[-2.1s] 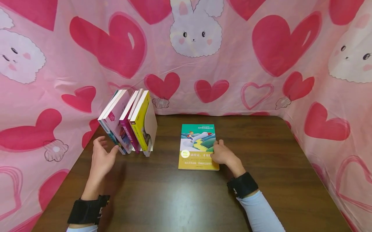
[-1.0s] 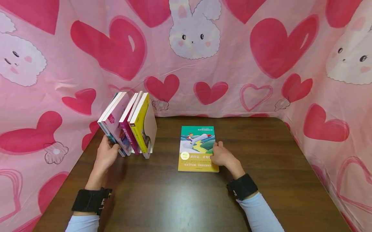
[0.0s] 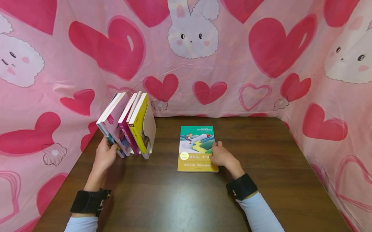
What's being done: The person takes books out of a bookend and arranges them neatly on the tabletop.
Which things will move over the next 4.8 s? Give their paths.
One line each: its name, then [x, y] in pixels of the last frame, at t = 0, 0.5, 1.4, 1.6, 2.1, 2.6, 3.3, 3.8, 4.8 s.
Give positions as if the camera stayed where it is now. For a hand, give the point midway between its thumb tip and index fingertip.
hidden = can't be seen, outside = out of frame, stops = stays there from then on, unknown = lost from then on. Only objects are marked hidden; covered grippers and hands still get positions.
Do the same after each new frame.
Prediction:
white and teal JINGDIAN fairy-tale book: [109, 128] [108, 129] [107, 132] [107, 132] [108, 132] [110, 133] [109, 133] [107, 134] [104, 135]
left hand: [112, 138] [111, 140] [110, 143] [112, 142] [113, 140] [114, 142] [112, 143] [111, 144] [106, 145]

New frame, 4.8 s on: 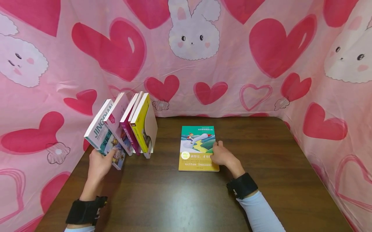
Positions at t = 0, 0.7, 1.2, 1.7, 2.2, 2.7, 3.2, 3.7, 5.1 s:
white and teal JINGDIAN fairy-tale book: [106, 135] [105, 138] [103, 138] [102, 139] [100, 141] [99, 144] [97, 147] [95, 150] [99, 155]
left hand: [107, 144] [104, 148] [104, 150] [102, 151] [100, 152] [98, 157] [95, 159] [95, 165] [98, 172]

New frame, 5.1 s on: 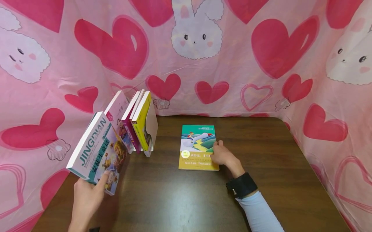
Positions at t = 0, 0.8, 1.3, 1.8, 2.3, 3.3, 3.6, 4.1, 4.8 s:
white and teal JINGDIAN fairy-tale book: [99, 153] [107, 155] [114, 155] [123, 154] [132, 153] [142, 150] [145, 147] [149, 145] [153, 143]
left hand: [98, 169] [107, 171] [113, 170] [122, 168] [131, 167] [140, 161] [144, 158] [147, 155] [150, 152]
right hand: [213, 151] [213, 152] [213, 151] [213, 151] [213, 151] [213, 151] [213, 151] [213, 151] [204, 143]

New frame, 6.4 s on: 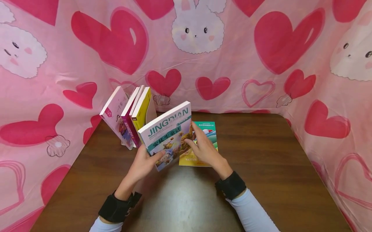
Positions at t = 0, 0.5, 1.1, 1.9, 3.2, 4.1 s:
white and teal JINGDIAN fairy-tale book: [168, 136] [169, 134] [171, 131] [177, 129] [184, 133] [193, 137]
left hand: [162, 142] [162, 139] [156, 136] [156, 131] [164, 131] [175, 132]
right hand: [187, 131] [190, 129] [192, 127] [196, 126] [201, 129] [208, 134]

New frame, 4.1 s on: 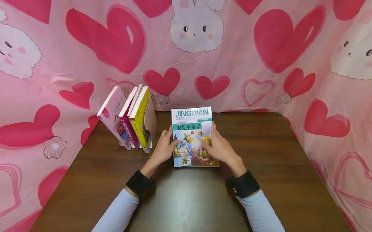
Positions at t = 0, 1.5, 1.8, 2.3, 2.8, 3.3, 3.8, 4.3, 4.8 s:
white and teal JINGDIAN fairy-tale book: [192, 137] [199, 142] stops
left hand: [174, 132] [183, 140] [184, 142] [184, 144] stops
right hand: [207, 134] [213, 139] [214, 140] [213, 140] [212, 142] stops

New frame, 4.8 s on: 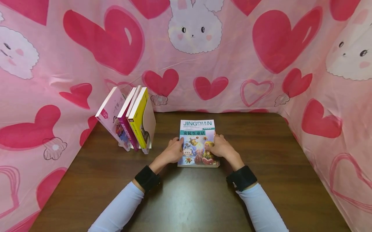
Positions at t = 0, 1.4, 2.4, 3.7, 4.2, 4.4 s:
left hand: [183, 145] [183, 146] [183, 147] [173, 165] [165, 167] [161, 167]

